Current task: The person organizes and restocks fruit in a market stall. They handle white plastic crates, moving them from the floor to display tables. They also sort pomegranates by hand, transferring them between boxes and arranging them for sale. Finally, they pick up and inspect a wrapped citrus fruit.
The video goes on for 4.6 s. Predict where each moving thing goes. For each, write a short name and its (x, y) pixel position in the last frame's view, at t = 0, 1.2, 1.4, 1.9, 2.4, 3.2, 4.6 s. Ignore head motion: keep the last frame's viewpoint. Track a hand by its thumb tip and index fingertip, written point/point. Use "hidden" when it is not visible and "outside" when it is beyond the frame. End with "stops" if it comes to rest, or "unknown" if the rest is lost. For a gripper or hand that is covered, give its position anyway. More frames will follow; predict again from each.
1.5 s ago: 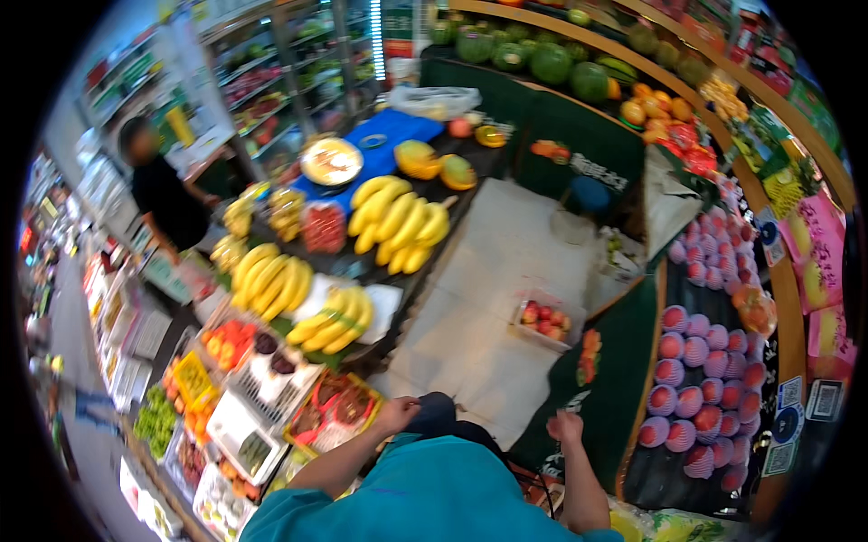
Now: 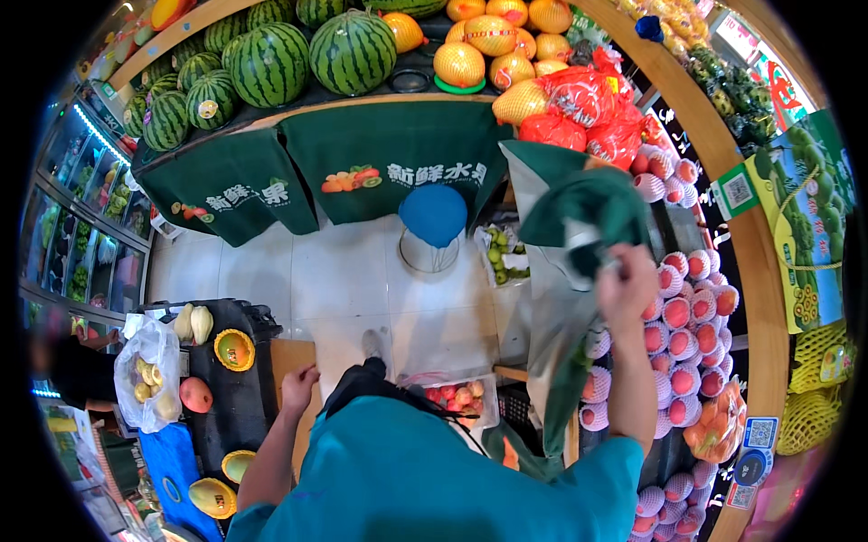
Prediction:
left hand: (315, 372)/(314, 368) (374, 280)/(372, 283) (397, 294)/(394, 301) (401, 279)/(399, 280) (416, 213)/(413, 209) (454, 130)/(451, 128) (581, 1)/outside
right hand: (608, 263)/(611, 250) (561, 119)/(556, 109) (625, 54)/(625, 50) (651, 34)/(650, 28) (688, 10)/(692, 15) outside (628, 0)/outside

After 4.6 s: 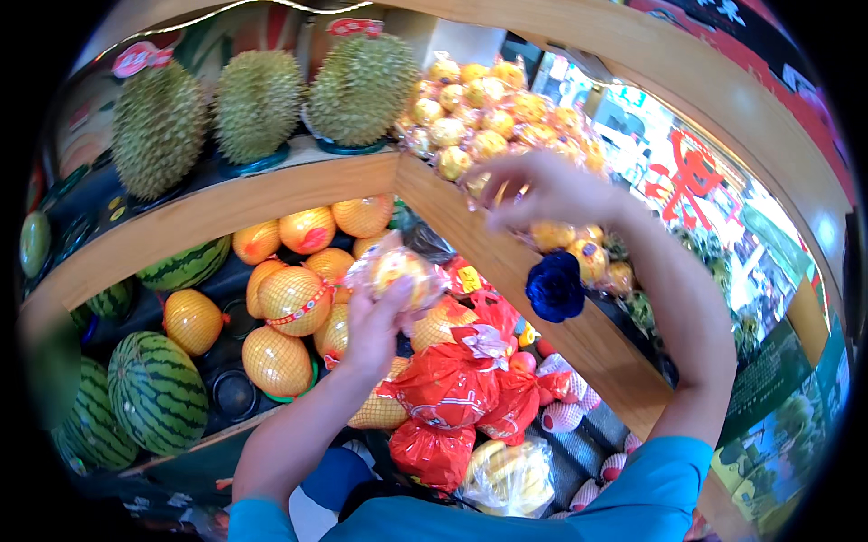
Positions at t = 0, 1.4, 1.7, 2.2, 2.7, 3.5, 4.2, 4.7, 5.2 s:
plastic-wrapped yellow citrus fruit: (396, 275) (508, 144) (505, 151) (528, 155) (487, 155) (501, 192) (500, 181) (504, 169) (506, 159)
plastic-wrapped yellow citrus fruit: (586, 191) (586, 191) (586, 191) (586, 191) (586, 191) (586, 191) (560, 175) hidden hidden
plastic-wrapped yellow citrus fruit: hidden (616, 158) (620, 176) (579, 159) (563, 145) (563, 145) (563, 145) hidden hidden
left hand: (400, 275)/(392, 243) (525, 157)/(484, 154) (521, 157)/(476, 138) (550, 192)/(528, 113) (507, 155)/(483, 141) (501, 175)/(498, 184) (488, 161)/(499, 175) (543, 160)/(530, 156) (494, 144)/(490, 149)
right hand: (489, 223)/(470, 174) (618, 149)/(603, 144) (631, 153)/(608, 166) (573, 158)/(580, 140) (592, 244)/(601, 238) (584, 248)/(594, 229) (558, 195)/(552, 169) unknown

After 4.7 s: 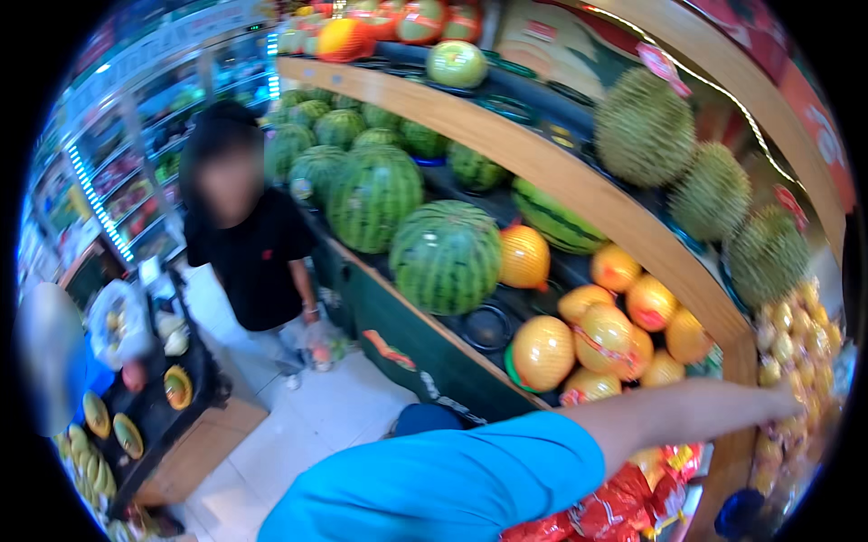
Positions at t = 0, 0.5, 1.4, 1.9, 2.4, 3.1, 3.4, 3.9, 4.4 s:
plastic-wrapped yellow citrus fruit: (778, 378) (782, 372) (768, 328) (419, 327) (152, 386) (140, 339) (132, 309) (110, 274) (89, 264)
plastic-wrapped yellow citrus fruit: hidden hidden (806, 388) (412, 368) (177, 358) (151, 323) (143, 288) (120, 256) (99, 252)
left hand: (796, 395)/(792, 383) (787, 353)/(779, 353) (770, 347)/(767, 321) (413, 337)/(425, 316) (144, 391)/(156, 371) (158, 350)/(129, 340) (164, 360)/(154, 360) (157, 374)/(156, 377) (135, 332)/(133, 335)

